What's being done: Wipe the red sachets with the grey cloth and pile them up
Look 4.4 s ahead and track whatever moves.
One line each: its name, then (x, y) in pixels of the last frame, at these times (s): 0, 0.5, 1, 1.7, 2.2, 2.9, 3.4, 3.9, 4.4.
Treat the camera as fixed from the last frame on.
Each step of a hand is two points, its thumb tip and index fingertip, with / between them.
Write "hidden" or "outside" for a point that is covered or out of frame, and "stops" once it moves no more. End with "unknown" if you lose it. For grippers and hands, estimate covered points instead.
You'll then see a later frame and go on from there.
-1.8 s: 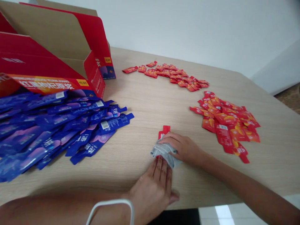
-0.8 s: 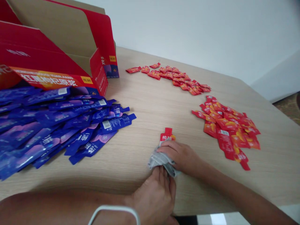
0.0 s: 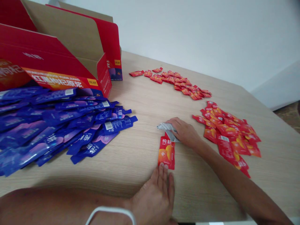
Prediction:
grey cloth: (169, 131) (167, 135) (166, 147) (167, 141) (165, 165) (190, 137) (203, 132) (258, 147) (249, 138)
red sachet: (167, 153) (167, 154) (166, 157) (167, 155) (167, 146) (175, 151) (167, 140) (204, 131) (236, 122)
left hand: (182, 223)/(172, 176) outside/(172, 177) outside/(172, 176) outside/(171, 176) (181, 224)/(170, 179) (176, 172)/(179, 149) (165, 151)/(169, 138) unknown
right hand: (172, 132)/(167, 126) (169, 136)/(164, 130) (169, 146)/(162, 139) (169, 141)/(163, 134) (170, 160)/(161, 152) (191, 135)/(190, 124) (203, 131)/(206, 119) (247, 147)/(272, 131) (243, 139)/(255, 123)

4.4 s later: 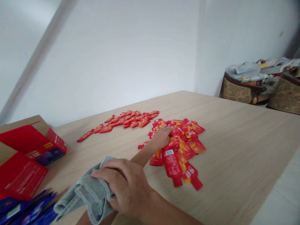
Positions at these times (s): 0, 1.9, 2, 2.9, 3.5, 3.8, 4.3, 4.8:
grey cloth: (91, 193) (88, 207) (96, 200) (121, 168) (120, 178) (108, 201) outside outside
red sachet: hidden (107, 133) (108, 138) (117, 163) outside outside (116, 224) outside
left hand: (174, 136)/(174, 130) (116, 138)/(112, 135) (116, 144)/(112, 140) (124, 175)/(123, 161) outside outside outside outside
right hand: (100, 191)/(93, 173) (92, 208)/(89, 191) (103, 199)/(94, 184) (123, 168)/(119, 158) (121, 175)/(117, 166) (111, 196)/(105, 187) outside outside

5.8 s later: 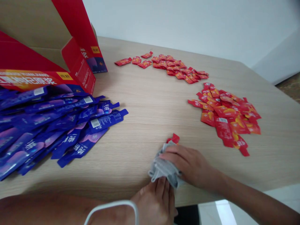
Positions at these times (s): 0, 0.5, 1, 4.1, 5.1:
grey cloth: (165, 167) (166, 169) (168, 164) (291, 123) (227, 132)
red sachet: (172, 141) (173, 141) (174, 139) hidden (233, 100)
right hand: (173, 161)/(163, 154) (175, 162)/(164, 155) (176, 158)/(165, 150) (278, 127)/outside (222, 134)/(237, 114)

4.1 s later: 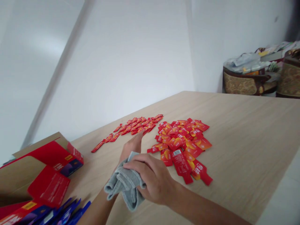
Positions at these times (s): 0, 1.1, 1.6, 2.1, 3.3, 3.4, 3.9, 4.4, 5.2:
grey cloth: (126, 182) (122, 201) (125, 190) (127, 183) (141, 178) (142, 180) (138, 182) (138, 188) (123, 199)
red sachet: hidden hidden hidden (133, 133) (117, 224) (119, 223) (118, 223) (121, 224) outside
right hand: (134, 182)/(125, 164) (132, 198)/(119, 182) unknown

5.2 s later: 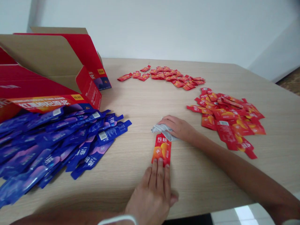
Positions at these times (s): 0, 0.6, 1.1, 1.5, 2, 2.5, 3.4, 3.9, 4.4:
grey cloth: (162, 131) (161, 147) (160, 154) (159, 152) (160, 149) (160, 131) (156, 158) (170, 123) (188, 128)
red sachet: (162, 150) (161, 155) (159, 137) (159, 134) (158, 153) (164, 150) (161, 137) (162, 145) (163, 141)
left hand: (179, 195)/(169, 165) (177, 194)/(164, 168) (177, 192)/(164, 171) (176, 189)/(164, 168) (176, 191)/(166, 173) (174, 187)/(166, 170) (170, 185)/(166, 177) (171, 179)/(166, 167) (170, 162)/(169, 140)
right hand: (167, 129)/(159, 125) (164, 143)/(156, 139) (163, 152)/(154, 146) (164, 147)/(155, 142) (163, 146)/(155, 139) (162, 131)/(155, 125) (162, 154)/(152, 148) (171, 121)/(168, 113) (189, 127)/(186, 114)

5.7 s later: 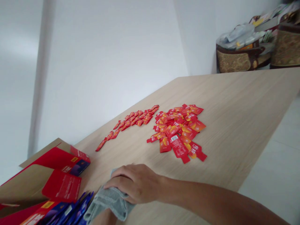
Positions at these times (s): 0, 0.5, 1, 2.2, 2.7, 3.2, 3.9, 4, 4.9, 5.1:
grey cloth: (109, 203) (111, 179) (112, 179) hidden hidden (128, 171) (136, 164) (136, 165) (131, 195) (132, 215)
red sachet: hidden (156, 107) (161, 115) hidden hidden hidden hidden hidden hidden hidden
red sachet: hidden hidden hidden hidden hidden (122, 128) (129, 212) (131, 219) outside outside
right hand: (116, 197)/(106, 186) (110, 204)/(103, 199) (112, 201)/(103, 196) unknown

